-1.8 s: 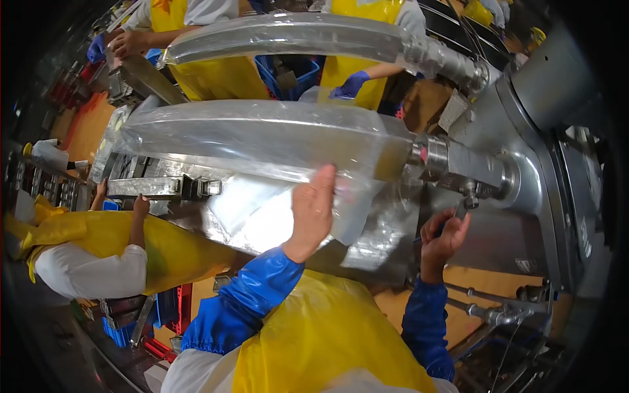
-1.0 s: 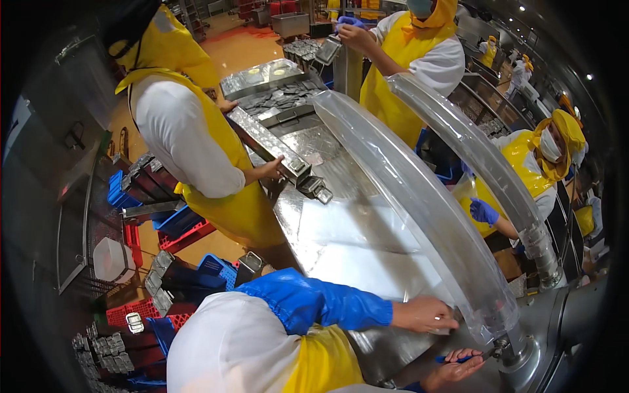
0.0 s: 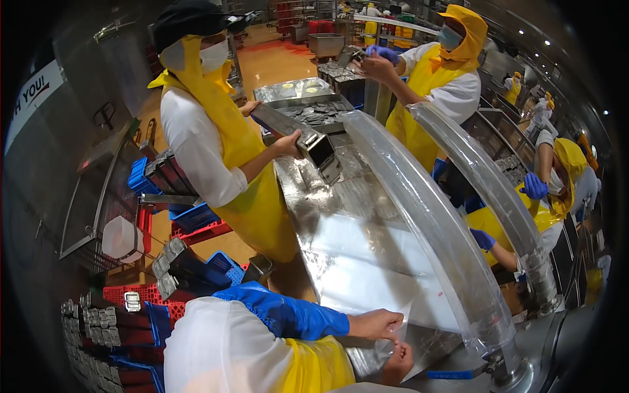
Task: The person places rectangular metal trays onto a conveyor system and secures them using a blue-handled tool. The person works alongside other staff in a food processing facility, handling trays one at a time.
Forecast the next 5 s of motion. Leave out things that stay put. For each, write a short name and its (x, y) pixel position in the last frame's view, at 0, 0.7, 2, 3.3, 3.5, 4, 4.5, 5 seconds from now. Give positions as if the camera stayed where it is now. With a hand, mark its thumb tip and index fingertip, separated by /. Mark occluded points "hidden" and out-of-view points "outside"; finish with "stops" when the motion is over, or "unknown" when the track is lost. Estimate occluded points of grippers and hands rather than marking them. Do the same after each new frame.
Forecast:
blue-handled valve lever: (453, 374) (453, 374) (450, 378) (455, 375) (455, 375) (454, 377) (457, 373) (457, 356)
clear plastic bag: (395, 309) (414, 325) (394, 304) (404, 293) (407, 299) (414, 305) (444, 339) (435, 332)
left hand: (398, 338)/(393, 327) (380, 332)/(382, 325) (388, 289)/(385, 292) (402, 281)/(403, 275) (405, 285)/(406, 279) (414, 292)/(415, 281) (442, 347)/(448, 331) (438, 333)/(443, 321)
right hand: (395, 345)/(398, 346) (384, 354)/(397, 349) outside/(454, 378) (468, 381)/(463, 371) (469, 380)/(465, 370) (469, 381)/(463, 370) (463, 372)/(464, 372) (473, 366)/(466, 359)

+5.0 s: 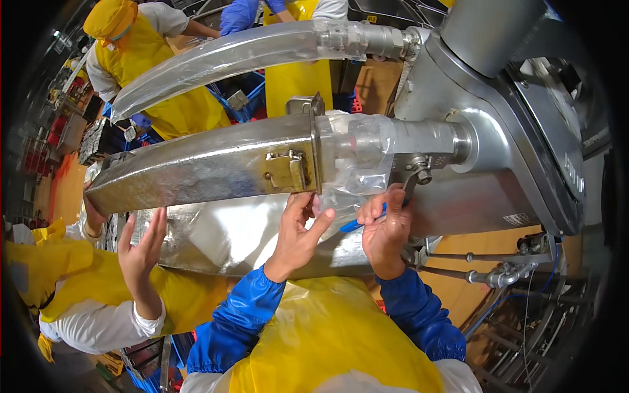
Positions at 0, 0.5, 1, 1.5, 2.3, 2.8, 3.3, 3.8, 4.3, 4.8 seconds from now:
blue-handled valve lever: (367, 218) (348, 209) (349, 205) (434, 190) (399, 214) stops
clear plastic bag: (329, 214) (289, 207) (298, 217) (300, 214) (322, 209) (293, 207) (183, 215) (149, 189) (198, 171) (220, 162)
left hand: (332, 212)/(322, 197) (267, 206)/(254, 201) (274, 229)/(258, 209) (276, 233)/(262, 211) (321, 247)/(311, 230) (277, 248)/(277, 244) (131, 223)/(133, 223) (121, 198)/(124, 199) (301, 194)/(297, 176) (384, 186)/(381, 176)
right hand: (403, 191)/(389, 192) (417, 186)/(391, 180) (423, 174)/(397, 167) (435, 183)/(438, 172) (340, 241)/(338, 236) (294, 214)/(296, 213) (166, 186)/(167, 190) (142, 165)/(141, 170) (318, 180)/(314, 186) (404, 267)/(400, 271)

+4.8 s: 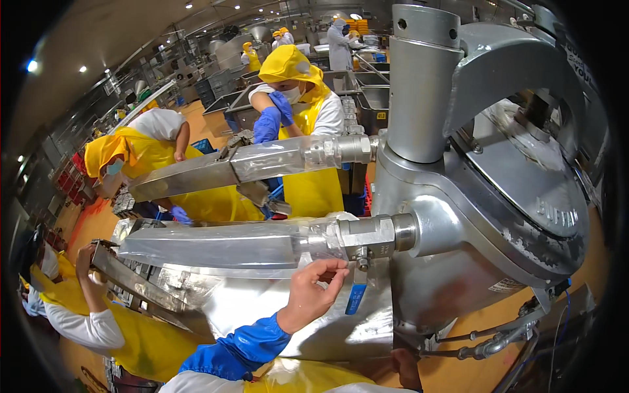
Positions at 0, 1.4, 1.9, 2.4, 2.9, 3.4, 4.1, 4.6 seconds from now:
clear plastic bag: (231, 248) (258, 255) stops
clear plastic bag: hidden hidden hidden (269, 326) (274, 324) (290, 320) (305, 316) (306, 318)
left hand: (344, 273)/(342, 265) outside (239, 367)/(238, 361) (237, 357)/(236, 349) (251, 336)/(250, 338) (289, 326)/(280, 332) (285, 320)/(284, 314) (284, 321)/(279, 318)
right hand: (397, 351)/(393, 355) (273, 330)/(276, 320) (306, 275)/(311, 272) (271, 330)/(278, 323) (281, 317)/(283, 316) (286, 342)/(297, 330) (306, 336)/(314, 320) (327, 323)/(333, 313)

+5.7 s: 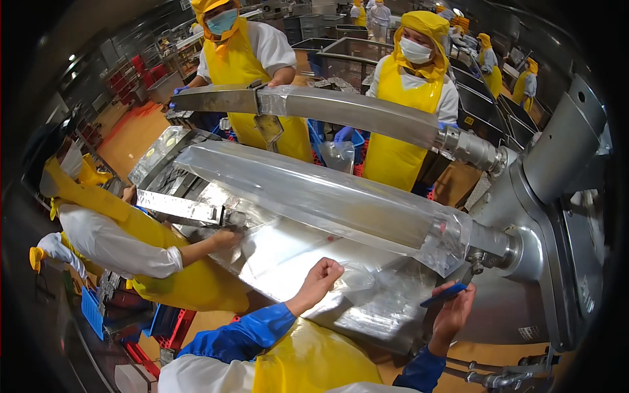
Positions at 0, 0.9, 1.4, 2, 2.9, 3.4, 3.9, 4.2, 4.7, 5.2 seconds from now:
blue-handled valve lever: (445, 294) (445, 295) (447, 294) (446, 295) (450, 292) (446, 296) (446, 295) (429, 289) (419, 279) (420, 269)
clear plastic bag: (354, 275) (349, 276) (345, 267) (385, 267) (382, 266) (379, 268) (407, 276) (405, 273) (359, 254) (353, 272)
left hand: (341, 268)/(338, 270) (337, 274)/(334, 272) (339, 260)/(332, 239) (393, 272)/(390, 252) (387, 264)/(377, 247) (388, 265)/(378, 247) (409, 288)/(406, 264) (407, 285)/(403, 262) (364, 259)/(356, 243) (347, 273)/(346, 255)
right hand: (468, 291)/(457, 283) (459, 278)/(460, 276) (461, 278)/(461, 276) (458, 280)/(457, 277) (457, 279)/(455, 279) (452, 284)/(456, 278) (457, 280)/(458, 278) (456, 277)/(449, 278) (464, 272)/(452, 269) (471, 266)/(457, 258)

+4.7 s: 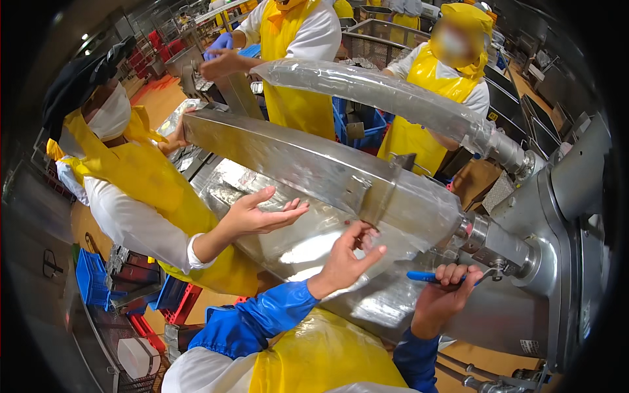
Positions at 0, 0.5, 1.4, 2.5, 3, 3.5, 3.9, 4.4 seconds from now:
blue-handled valve lever: (438, 278) (440, 268) (456, 293) (461, 296) stops
clear plastic bag: (378, 244) (373, 262) (385, 266) (356, 285) (321, 270) (248, 199) (235, 150) (294, 165)
left hand: (383, 250)/(376, 232) (363, 263)/(364, 244) (378, 266)/(381, 249) (345, 294)/(343, 293) (296, 248)/(299, 250) (216, 172)/(220, 172) (242, 143)/(241, 145) (382, 213)/(377, 209)
right hand: (482, 275)/(470, 270) (489, 269)/(477, 260) (473, 273)/(472, 272) (374, 271)/(370, 272) (335, 247)/(335, 250) (264, 159)/(260, 166) (269, 126)/(260, 132) (398, 207)/(387, 207)

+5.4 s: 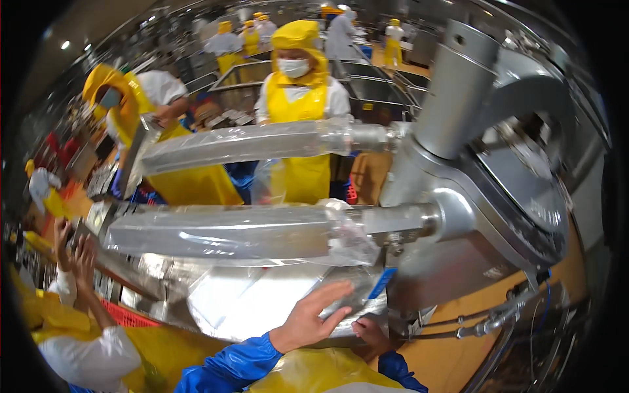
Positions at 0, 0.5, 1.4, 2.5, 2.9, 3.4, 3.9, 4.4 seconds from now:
clear plastic bag: hidden (263, 308) (250, 302) (319, 293) (321, 297) (316, 294) (313, 281) (319, 290)
left hand: (348, 308)/(350, 289) (262, 355)/(258, 346) (272, 366)/(266, 358) (316, 308)/(319, 299) (304, 307)/(310, 303) (291, 292)/(290, 298) (289, 308)/(283, 308) (283, 311)/(281, 303)
right hand: (353, 324)/(353, 327) (286, 305)/(293, 305) (261, 312)/(263, 310) (325, 317)/(327, 315) (338, 320)/(336, 312) (340, 304)/(345, 292) (328, 293)/(324, 302) (368, 291)/(357, 287)

